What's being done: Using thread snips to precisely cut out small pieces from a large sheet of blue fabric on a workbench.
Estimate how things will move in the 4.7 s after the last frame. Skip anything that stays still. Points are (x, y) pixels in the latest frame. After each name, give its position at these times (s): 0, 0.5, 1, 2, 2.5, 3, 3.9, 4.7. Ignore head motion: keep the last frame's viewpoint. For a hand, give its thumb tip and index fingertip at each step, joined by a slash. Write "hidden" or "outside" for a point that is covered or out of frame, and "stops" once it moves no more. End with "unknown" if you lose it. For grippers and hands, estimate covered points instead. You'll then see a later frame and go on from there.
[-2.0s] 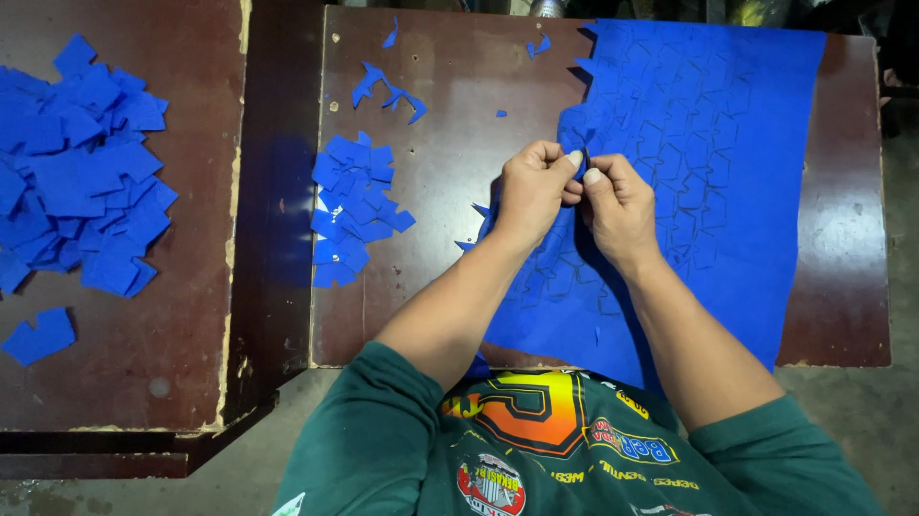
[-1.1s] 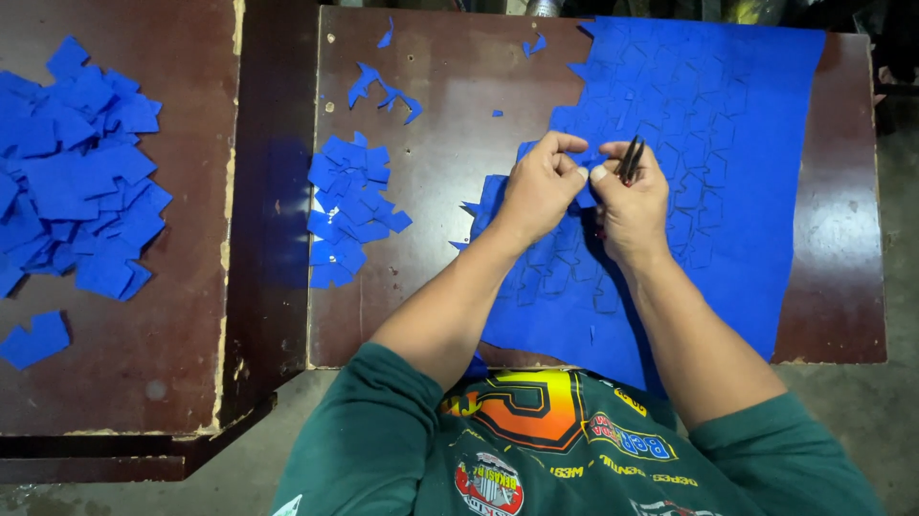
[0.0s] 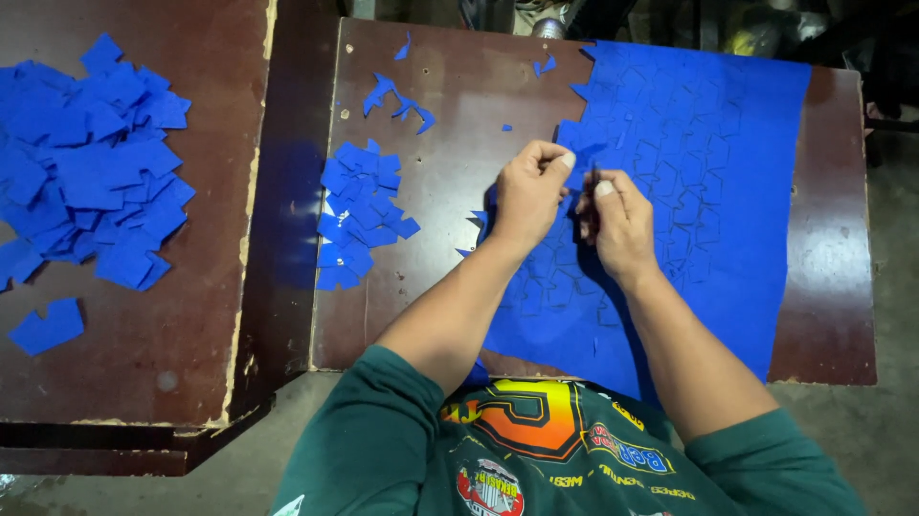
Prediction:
red thread snips: (590, 193) (586, 195) (590, 193) (589, 191) (588, 190) (589, 192) (591, 195) (615, 203)
left hand: (567, 161)/(570, 159) (566, 157)/(570, 157) (574, 168)/(579, 169) (572, 163)/(575, 164) (574, 164)/(577, 165) (577, 165)/(578, 167) (583, 176)/(584, 172) (573, 173)/(583, 162)
right hand: (603, 184)/(583, 186) (593, 185)/(573, 190) (598, 185)/(580, 188) (597, 185)/(577, 188) (596, 184)/(578, 189) (598, 184)/(579, 191) (602, 183)/(583, 191) (630, 173)/(609, 175)

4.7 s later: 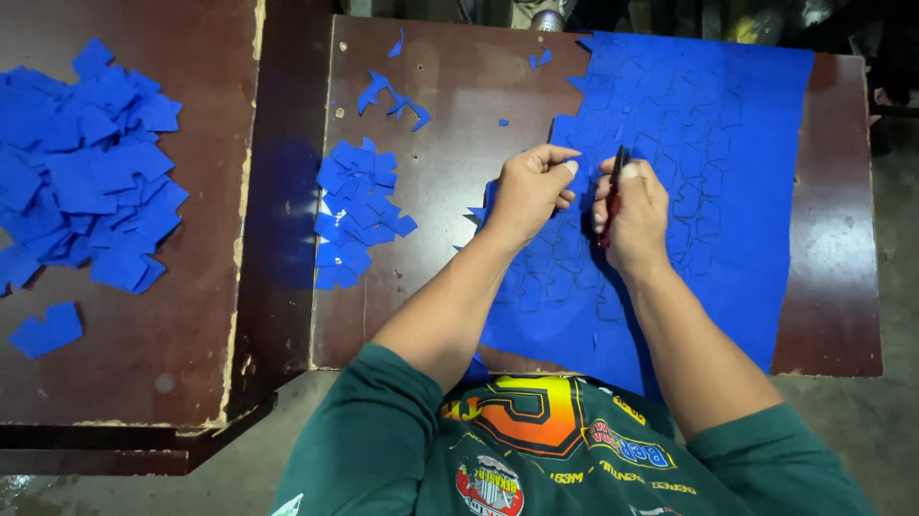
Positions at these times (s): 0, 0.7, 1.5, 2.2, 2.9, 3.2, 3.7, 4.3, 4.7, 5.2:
large blue fabric sheet: (672, 209) (672, 209) (672, 209) (676, 213) (687, 219) (703, 208) (692, 182) (665, 187) (662, 183) (672, 173)
red thread snips: (613, 196) (617, 195) (608, 191) (601, 192) (606, 194) (625, 188) (674, 180) (668, 169) (669, 162) (667, 175)
left hand: (570, 167)/(580, 155) (568, 171)/(571, 143) (431, 157)/(412, 118) (503, 244)/(484, 206) (515, 245)/(511, 202) (573, 260)/(574, 209) (598, 251)/(597, 206) (599, 248)/(593, 241) (624, 225)/(590, 220) (609, 222)/(570, 211)
right hand: (628, 166)/(606, 169) (641, 165)/(641, 149) (623, 168)/(621, 152) (608, 187)/(600, 168) (603, 212)/(615, 187) (626, 202)/(634, 183) (668, 194)/(687, 180) (668, 183)/(684, 168) (665, 174)/(682, 153) (665, 182)/(676, 159)

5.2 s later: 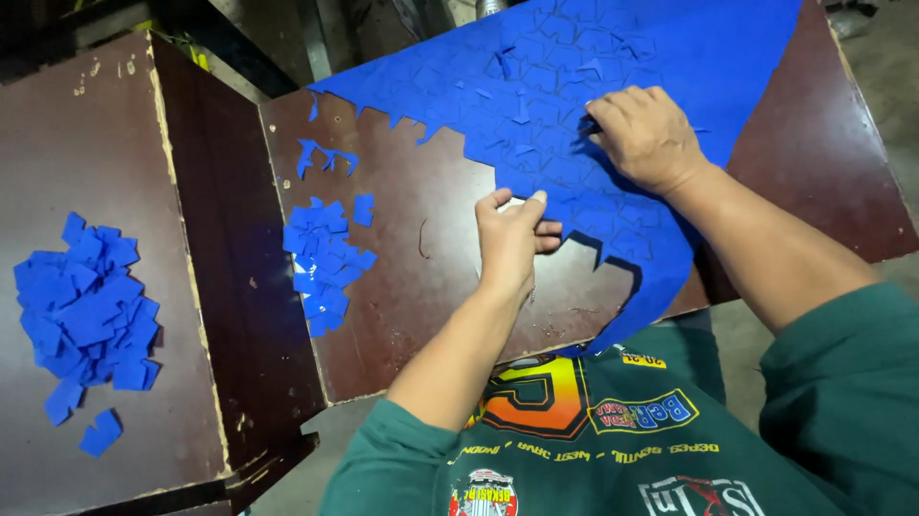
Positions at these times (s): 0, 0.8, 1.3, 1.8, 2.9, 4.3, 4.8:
large blue fabric sheet: (596, 122) (598, 123) (589, 125) (568, 125) (562, 124) (576, 92) (579, 103)
red thread snips: (590, 126) (571, 178) (557, 186) (552, 187) (578, 152) hidden (579, 250)
left hand: (540, 194)/(510, 195) (534, 207)/(536, 208) (528, 215)/(537, 220) (523, 219)/(527, 212) (536, 222)/(533, 214) (553, 193)/(551, 191) (550, 185)/(546, 189)
right hand: (592, 133)/(591, 108) (579, 130)/(585, 137) (545, 205)/(561, 118) (549, 198)/(550, 146) (566, 162)/(575, 134) (634, 145)/(621, 126) (574, 216)/(555, 219)

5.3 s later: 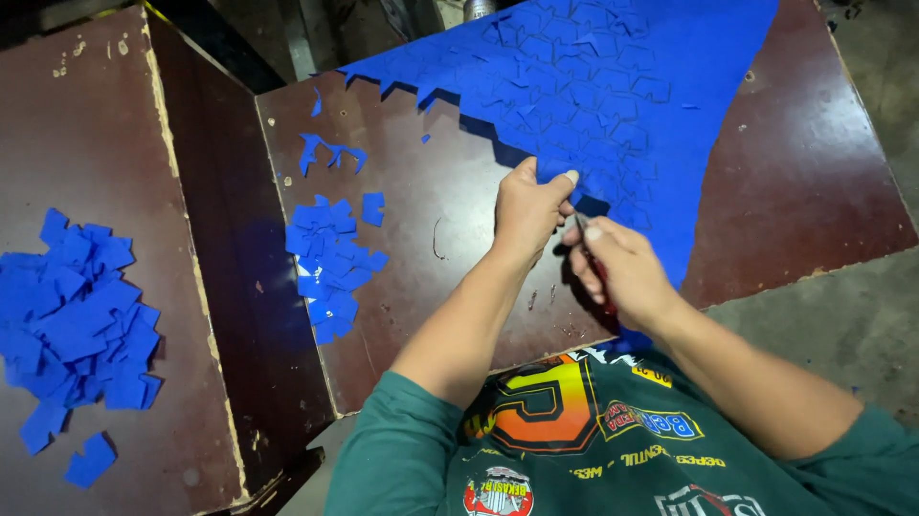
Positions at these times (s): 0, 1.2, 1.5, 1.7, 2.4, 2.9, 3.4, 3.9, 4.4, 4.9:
large blue fabric sheet: (600, 100) (607, 103) (610, 110) (612, 110) (612, 117) stops
red thread snips: (593, 258) (661, 262) (618, 273) (617, 272) (614, 259) (613, 255) (617, 274) (612, 260) (612, 248) (611, 241)
left hand: (567, 179)/(563, 184) (605, 207)/(592, 209) (604, 203)/(594, 209) (599, 200)/(590, 207) (603, 203)/(595, 210) stops
right hand: (587, 228)/(567, 238) (664, 221)/(639, 209) (620, 237)/(598, 243) (618, 240)/(597, 248) (617, 229)/(598, 237) (617, 229)/(598, 237) (617, 241)/(597, 249) (618, 233)/(595, 240) stops

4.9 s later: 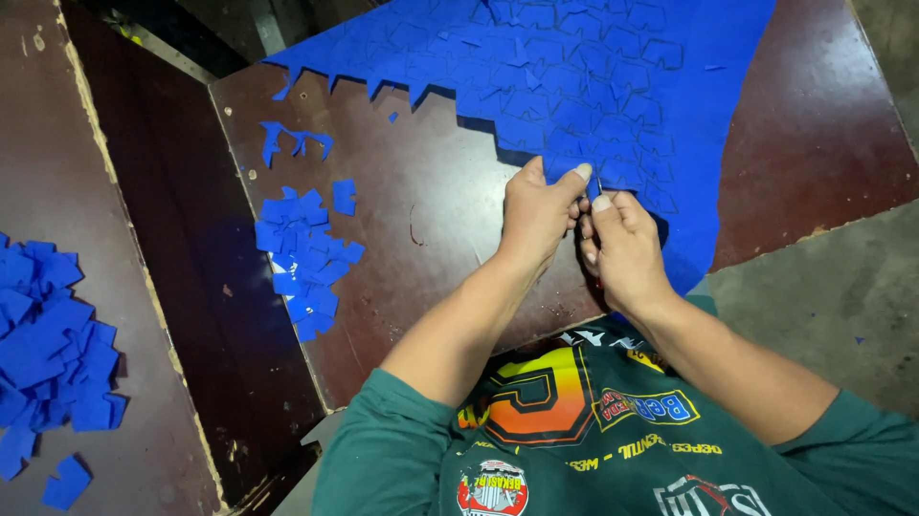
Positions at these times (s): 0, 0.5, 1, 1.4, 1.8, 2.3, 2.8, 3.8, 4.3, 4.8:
red thread snips: (596, 212) (597, 212) (596, 207) (596, 207) (597, 208) (595, 208) (596, 207) (604, 203) (607, 205) (636, 278)
left hand: (585, 171)/(577, 182) (584, 170)/(578, 184) (584, 176)/(579, 184) (583, 175)/(577, 185) (584, 176)/(576, 185) (576, 173)/(573, 184) (578, 172)/(577, 181) (588, 177)/(588, 180) (598, 181)/(596, 185) (569, 172)/(574, 172)
right hand: (600, 197)/(581, 207) (601, 194)/(584, 208) (598, 193)/(584, 221) (599, 195)/(586, 216) (597, 192)/(582, 217) (595, 193)/(579, 217) (596, 194)/(581, 224) (601, 195)/(582, 230) (604, 193)/(584, 225) (620, 234)/(595, 264)

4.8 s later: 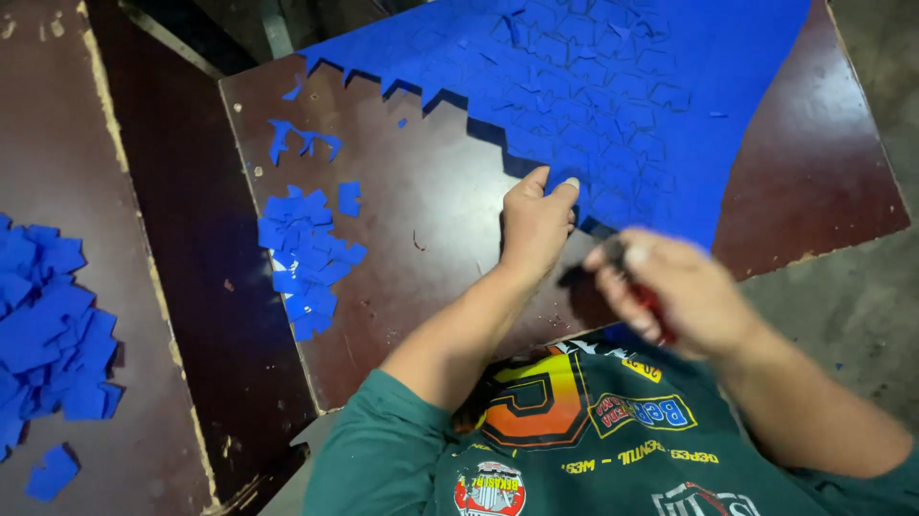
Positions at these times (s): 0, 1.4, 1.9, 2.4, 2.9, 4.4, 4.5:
large blue fabric sheet: (596, 93) (633, 160) (626, 169) (615, 167) (599, 147) (575, 134) (574, 134)
red thread snips: (638, 291) (515, 241) (519, 272) (508, 264) (502, 252) (481, 229) (481, 229)
left hand: (573, 186)/(578, 186) (486, 205)/(487, 198) (479, 206)/(480, 211) (466, 204)/(463, 204) (459, 190)/(459, 190) (444, 200)/(444, 199) (445, 203)/(444, 200)
right hand: (623, 248)/(598, 276) (517, 238)/(502, 236) (504, 234)/(489, 250) (496, 236)/(482, 248) (490, 219)/(476, 232) (475, 219)/(469, 236) (474, 219)/(468, 236)

